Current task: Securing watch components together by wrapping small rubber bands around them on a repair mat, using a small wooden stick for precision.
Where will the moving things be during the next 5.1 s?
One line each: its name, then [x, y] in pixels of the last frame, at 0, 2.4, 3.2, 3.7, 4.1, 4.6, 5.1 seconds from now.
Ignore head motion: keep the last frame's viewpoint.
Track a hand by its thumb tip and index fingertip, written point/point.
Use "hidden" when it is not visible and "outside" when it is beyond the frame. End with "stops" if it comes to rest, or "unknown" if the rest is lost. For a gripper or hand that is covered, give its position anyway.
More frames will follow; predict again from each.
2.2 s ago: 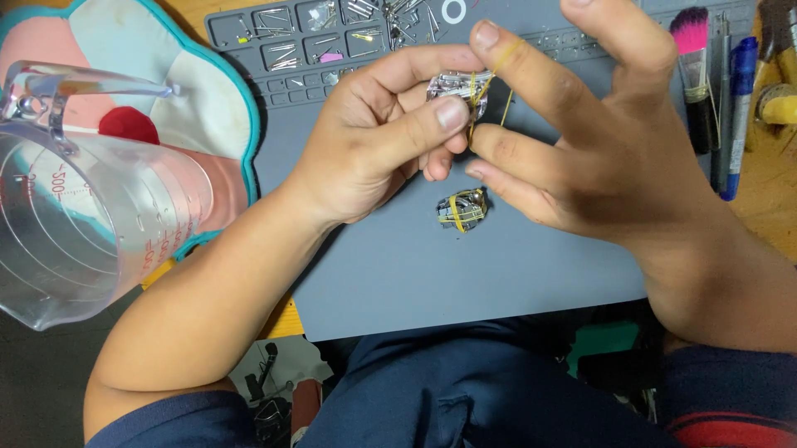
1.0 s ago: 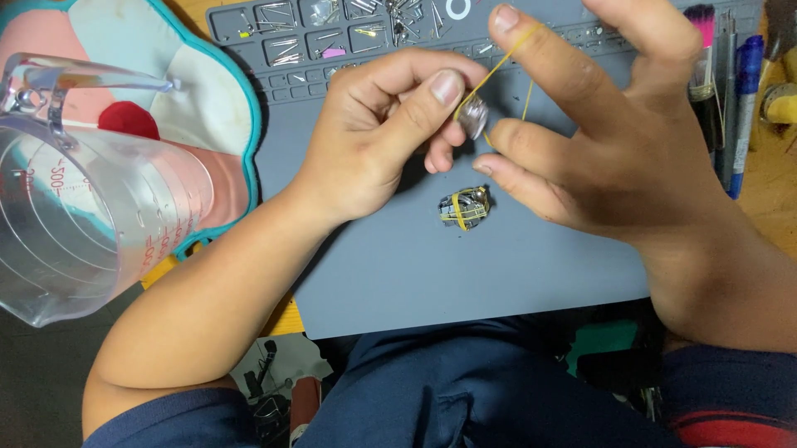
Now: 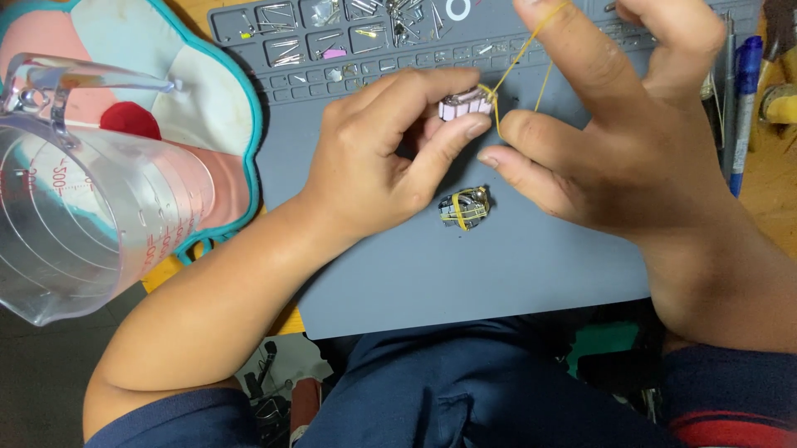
bundle of metal watches: [464, 208] [471, 200] [472, 112] [483, 119] [487, 127] [484, 120] [473, 103]
ornate gold watch: hidden hidden hidden hidden hidden [491, 137] [481, 103]
yellow rubber band: hidden hidden [472, 116] [494, 131] [508, 110] [515, 105] [517, 117]
left hand: [477, 120]/[476, 91] [481, 231]/[459, 186] [480, 126]/[482, 78] [475, 129]/[510, 90] [471, 139]/[494, 80] [469, 136]/[496, 91] [465, 118]/[481, 77]
right hand: [480, 118]/[536, 136] [493, 90]/[479, 51] [509, 121]/[505, 104] [510, 126]/[511, 132] [535, 108]/[530, 120] [544, 95]/[542, 101] [543, 112]/[541, 116]

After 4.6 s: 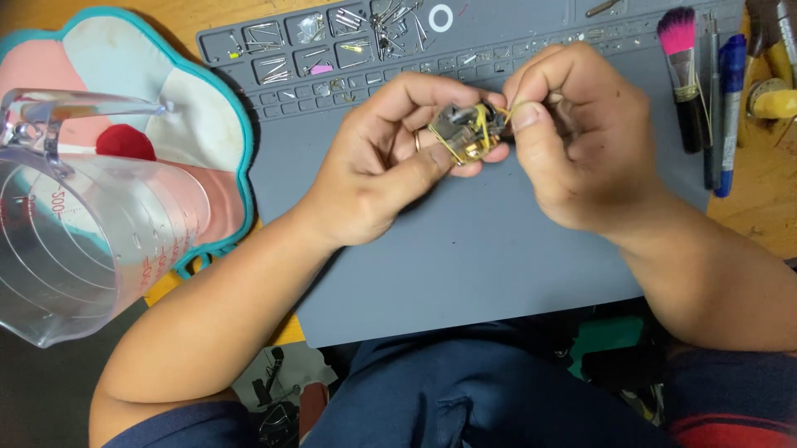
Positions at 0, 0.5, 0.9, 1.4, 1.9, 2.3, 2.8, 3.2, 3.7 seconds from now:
bundle of metal watches: [467, 132] [457, 115] [460, 135] [466, 143] [442, 138] [444, 136] [452, 129] [457, 144] [457, 126]
ornate gold watch: [473, 148] [464, 115] [454, 140] [468, 152] [465, 146] [461, 150] [456, 155] [452, 159] [458, 112]
yellow rubber band: [496, 117] [498, 128] [496, 132] [494, 137] [474, 137] [478, 135] [496, 134] [489, 145] [486, 141]
left hand: [452, 148]/[476, 104] [449, 131]/[464, 89] [441, 140]/[480, 97] [453, 151]/[485, 96] [477, 165]/[456, 119] [471, 170]/[471, 102] [453, 148]/[468, 89] [464, 188]/[494, 104] [437, 122]/[483, 84]
right hand: [524, 105]/[523, 111] [522, 123]/[520, 126] [520, 123]/[517, 132] [517, 139]/[508, 144] [504, 148]/[499, 147] [506, 145]/[500, 145] [525, 136]/[516, 127] [528, 148]/[518, 145] [525, 152]/[519, 152]

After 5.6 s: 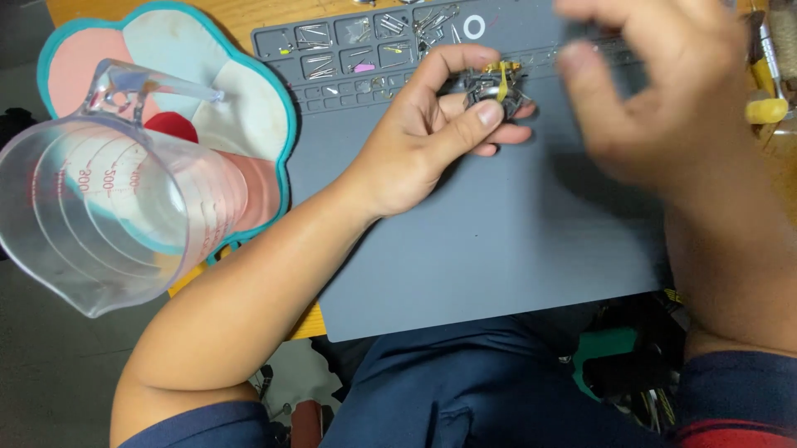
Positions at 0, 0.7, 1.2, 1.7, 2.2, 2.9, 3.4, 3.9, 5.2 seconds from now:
bundle of metal watches: [496, 90] [514, 105] [521, 123] [528, 99] [522, 121] [534, 119] [535, 121] [533, 118] [510, 102]
ornate gold watch: [502, 67] [535, 92] [537, 85] [539, 77] [533, 117] [544, 117] [552, 118] [545, 117] [510, 83]
yellow rubber band: [502, 85] [529, 123] [525, 134] [550, 92] [533, 114] [542, 122] [558, 115] [549, 102] [541, 100]
left hand: [493, 109]/[500, 62] [515, 129]/[519, 77] [505, 112]/[528, 88] [514, 129]/[518, 78] [518, 138]/[527, 86] [524, 132]/[534, 108] [532, 138]/[532, 107] [529, 144]/[537, 87] [511, 126]/[521, 73]
right hand: [560, 65]/[550, 32] [552, 100]/[534, 118] [550, 121]/[546, 132] [550, 119]/[552, 70] [542, 131]/[565, 103] [561, 115]/[557, 121] [579, 107]/[573, 114] [570, 98]/[567, 105] [569, 99]/[569, 110]

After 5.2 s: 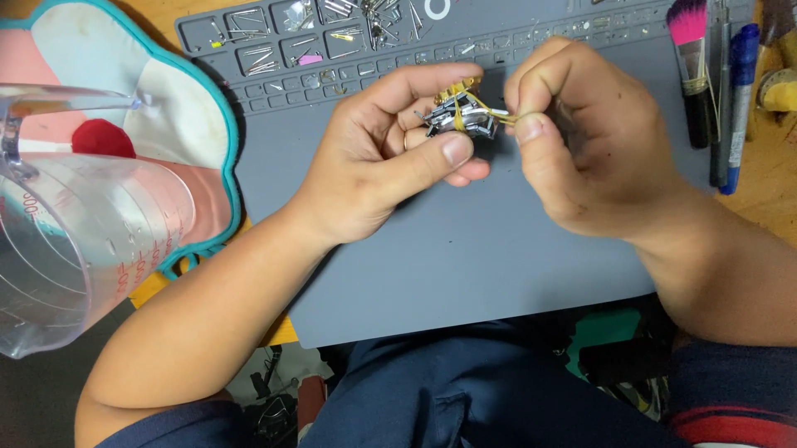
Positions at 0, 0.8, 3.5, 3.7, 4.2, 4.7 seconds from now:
bundle of metal watches: [460, 113] [466, 158] [389, 108] [391, 121] [393, 123] [409, 114]
ornate gold watch: [458, 91] [466, 133] hidden outside outside outside
yellow rubber band: [493, 112] [481, 185] hidden hidden hidden hidden
yellow rubber band: hidden hidden [377, 128] [381, 137] [386, 138] [411, 124]
left hand: [459, 144]/[473, 77] [443, 150]/[485, 130] [341, 94]/[417, 61] [353, 107]/[424, 66] [361, 123]/[415, 64] [414, 154]/[414, 77]
right hand: [524, 112]/[527, 123] [511, 152]/[516, 185] unknown

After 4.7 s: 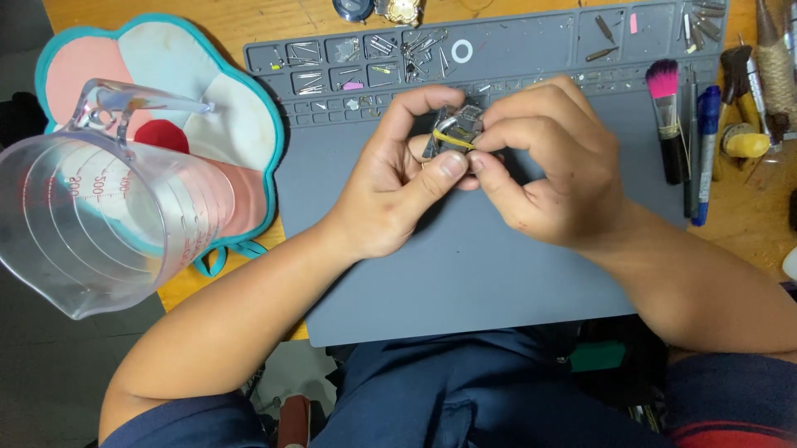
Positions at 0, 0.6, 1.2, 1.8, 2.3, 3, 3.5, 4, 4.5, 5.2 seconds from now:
bundle of metal watches: [453, 132] [469, 139] [476, 144] [472, 142] [458, 136] [479, 172] [479, 181] [484, 142] [472, 131] [476, 130]
yellow rubber band: [455, 141] [469, 145] [487, 154] [480, 149] [479, 142] [520, 157] [516, 149] [465, 154] [486, 150] [506, 126]
left hand: [456, 164]/[457, 104] [478, 177]/[464, 121] [483, 179]/[463, 132] [482, 177]/[463, 123] [473, 153]/[462, 125] [484, 190]/[488, 166] [470, 189]/[501, 167] [454, 145]/[504, 133] [443, 134]/[486, 125] [494, 175]/[491, 102]
right hand: [476, 143]/[486, 144] [496, 145]/[505, 146] [519, 159]/[530, 163] [493, 159]/[521, 187] [508, 152]/[536, 155] [589, 133]/[555, 101] [598, 140]/[536, 84] [569, 136]/[555, 102] [525, 139]/[543, 126] [545, 140]/[551, 120]

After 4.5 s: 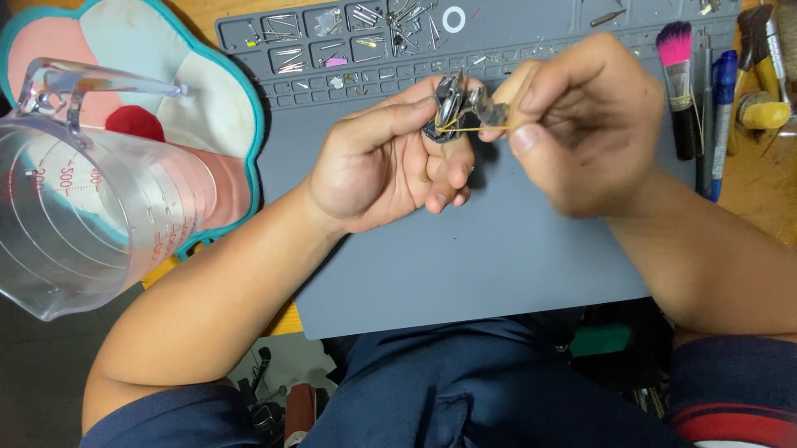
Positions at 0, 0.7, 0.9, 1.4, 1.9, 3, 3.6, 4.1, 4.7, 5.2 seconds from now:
bundle of metal watches: [461, 107] [465, 106] [465, 109] [440, 84] [447, 86] [460, 93] [458, 90] [456, 95] [468, 130] [449, 130]
yellow rubber band: [476, 128] [496, 99] [495, 101] [479, 77] [478, 84] [484, 90] [462, 109] [485, 101] [487, 102] [463, 91]
left hand: [430, 112]/[476, 100] [486, 155]/[480, 74] [471, 133]/[472, 74] [450, 114]/[444, 61] [451, 120]/[445, 64] [454, 118]/[454, 75] [445, 114]/[454, 74] [447, 115]/[454, 74] [473, 148]/[474, 95] [424, 104]/[453, 95]
right hand: [519, 115]/[538, 98] [540, 114]/[546, 91] [548, 118]/[555, 90] [585, 110]/[529, 34] [516, 112]/[511, 55] [511, 93]/[535, 12] [501, 94]/[505, 52] [520, 102]/[544, 82] [505, 83]/[512, 81] [493, 124]/[497, 129]

